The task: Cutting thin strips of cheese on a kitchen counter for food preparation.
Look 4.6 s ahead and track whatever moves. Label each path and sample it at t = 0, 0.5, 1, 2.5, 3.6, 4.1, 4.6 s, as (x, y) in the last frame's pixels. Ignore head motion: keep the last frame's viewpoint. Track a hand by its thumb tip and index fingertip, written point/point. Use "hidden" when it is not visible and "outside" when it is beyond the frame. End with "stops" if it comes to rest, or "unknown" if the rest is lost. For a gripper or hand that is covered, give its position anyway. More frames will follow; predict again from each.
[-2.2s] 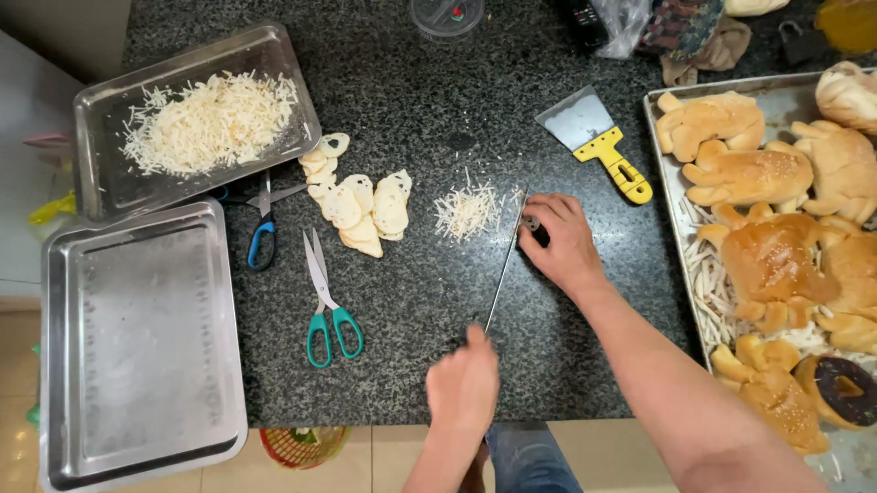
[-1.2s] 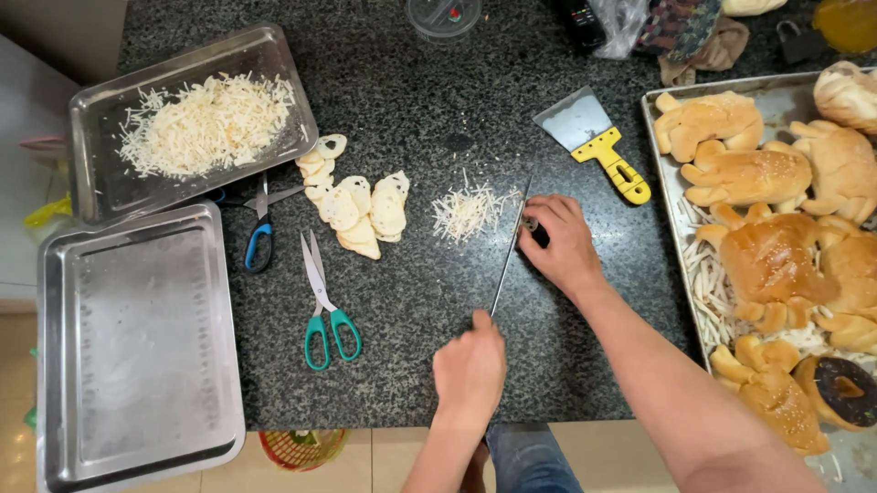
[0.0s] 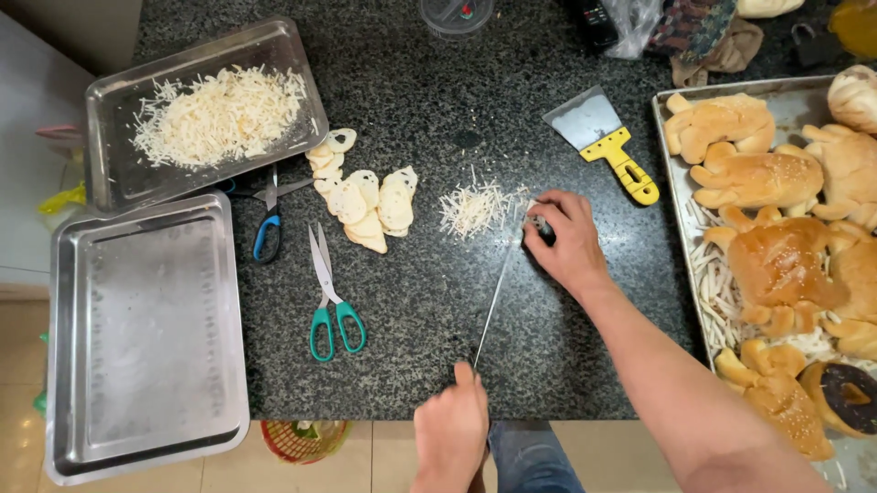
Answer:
long kitchen knife: (491, 312) (508, 278) (508, 280) (510, 277) (503, 300) (497, 295) (511, 276)
left hand: (475, 381)/(462, 386) (494, 339)/(481, 345) (488, 346)/(475, 347) (492, 339)/(480, 341) (486, 369)/(473, 371) (483, 359)/(470, 357) (495, 340)/(481, 343)

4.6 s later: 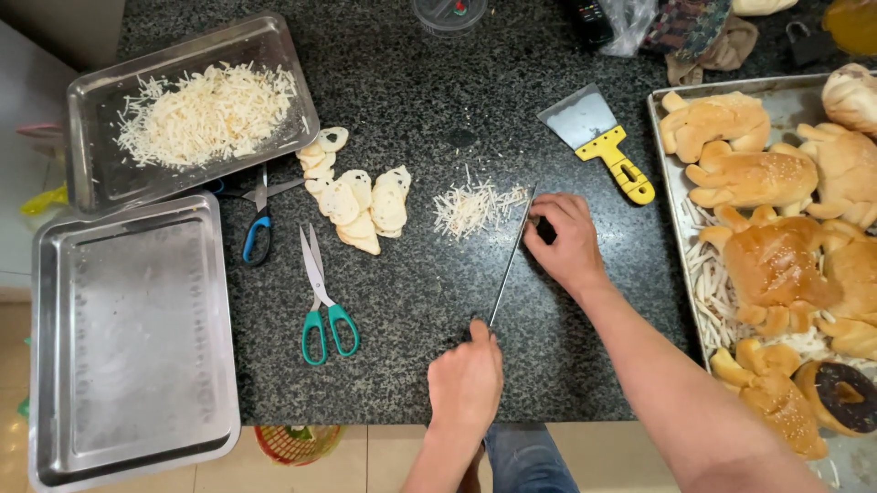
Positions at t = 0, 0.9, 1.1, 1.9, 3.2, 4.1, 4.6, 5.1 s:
long kitchen knife: (506, 277) (505, 283) (492, 314) (507, 277) (496, 291) (515, 260) (508, 277) (502, 285)
left hand: (489, 341)/(476, 344) (483, 357)/(471, 351) (473, 386)/(457, 378) (490, 343)/(476, 346) (481, 355)/(467, 361) (497, 323)/(485, 326) (490, 343)/(476, 339) (486, 346)/(474, 352)

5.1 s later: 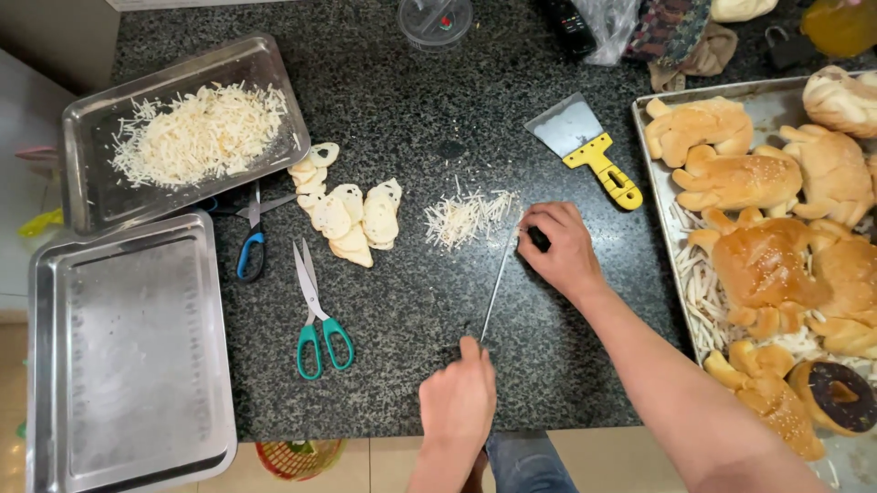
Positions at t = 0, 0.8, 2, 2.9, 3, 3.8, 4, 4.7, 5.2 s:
long kitchen knife: (495, 293) (497, 296) (499, 293) (499, 299) (490, 324) (503, 282) (499, 295) (500, 289) (497, 297)
left hand: (481, 355)/(469, 362) (482, 360)/(465, 358) (484, 358)/(469, 358) (484, 369)/(469, 366) (474, 393)/(460, 393) (487, 347)/(474, 350) (479, 358)/(467, 354) (486, 356)/(471, 358) (481, 362)/(468, 367)

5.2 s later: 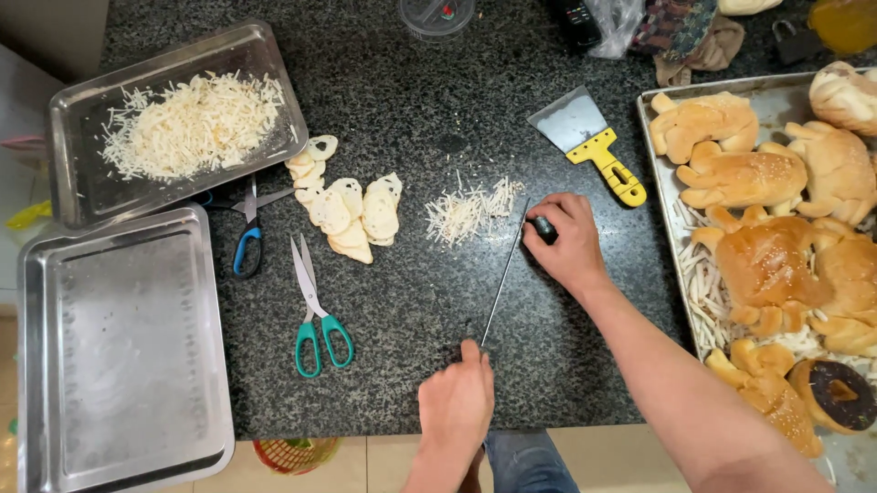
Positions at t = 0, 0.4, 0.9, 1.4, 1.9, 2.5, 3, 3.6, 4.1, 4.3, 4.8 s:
long kitchen knife: (497, 294) (499, 293) (499, 288) (490, 318) (489, 297) (480, 259) (472, 229) (480, 229) (455, 235) (462, 240) (440, 264)
small pile of cheese strips: (466, 211) (466, 211) (466, 211) (466, 211) (466, 211) (466, 211) (468, 207) (456, 180) stops
small stack of cheese slices: (329, 211) (329, 211) (329, 211) (329, 211) (329, 211) (329, 211) (329, 211) (329, 211) (329, 211) (331, 204) (460, 178)
left hand: (481, 360)/(468, 364) (482, 358)/(469, 361) (480, 354)/(468, 357) (473, 386)/(461, 385) (475, 367)/(459, 367) (469, 358)/(462, 358) (416, 267)/(420, 260) (430, 273)/(434, 262) (412, 278)/(411, 271) (423, 283)/(420, 281) (414, 303)/(408, 289)
right hand: (530, 229)/(531, 218) (529, 227)/(533, 219) (529, 228)/(531, 217) (526, 226)/(529, 217) (544, 211)/(539, 204) (576, 202)/(565, 199) (609, 234)/(600, 224) (581, 217)/(590, 206) (349, 207)/(363, 185) (340, 227)/(352, 195) (479, 180)/(483, 173)

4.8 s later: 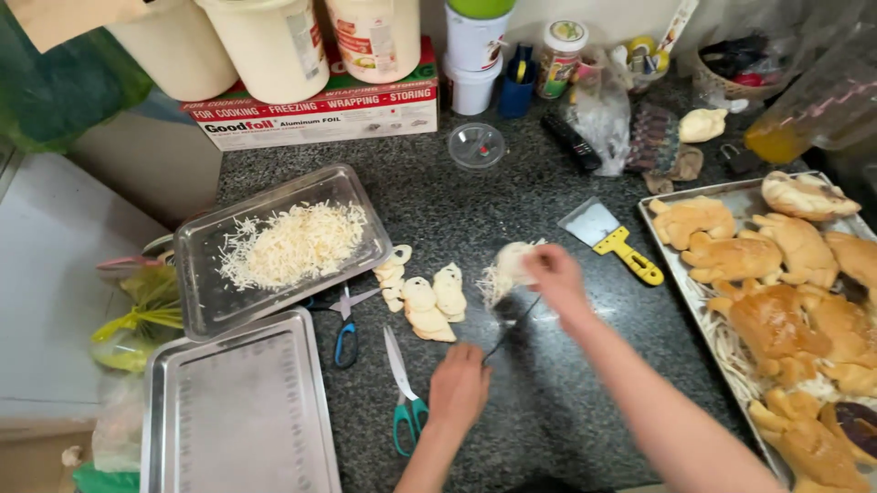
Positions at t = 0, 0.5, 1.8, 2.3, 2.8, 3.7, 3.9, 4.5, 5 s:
long kitchen knife: (504, 336) (532, 336) (549, 329) (544, 343) (538, 356) (546, 331) (546, 331) (540, 338) (551, 320)
small stack of cheese slices: (515, 262) (575, 297) (568, 278) stops
left hand: (485, 372)/(479, 360) (517, 383)/(508, 378) (552, 387)/(540, 394) (545, 403)/(533, 409) (535, 416)/(524, 421) (543, 388)/(531, 392) (546, 388)/(534, 393) (542, 392)/(531, 399) (550, 376)/(537, 382)
right hand: (529, 261)/(530, 255) (579, 294)/(576, 283) (561, 287)/(561, 276) stops

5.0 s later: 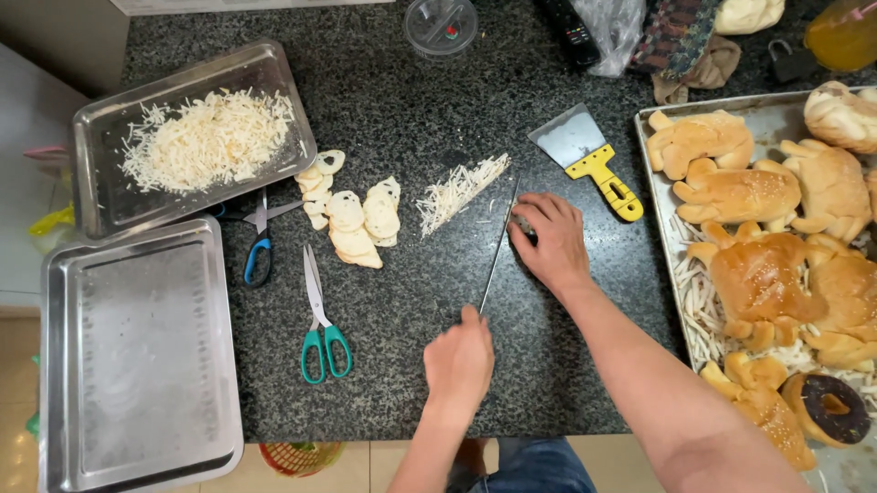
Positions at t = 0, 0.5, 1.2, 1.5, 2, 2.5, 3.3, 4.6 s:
long kitchen knife: (495, 263) (495, 264) (493, 271) (494, 269) (496, 261) (487, 293) (494, 270) (482, 306)
left hand: (482, 323)/(469, 328) (482, 325)/(469, 329) (481, 332)/(467, 338) (482, 328)/(468, 335) (484, 322)/(470, 327) (473, 355)/(460, 355) (482, 333)/(468, 337) (464, 371)/(451, 374)

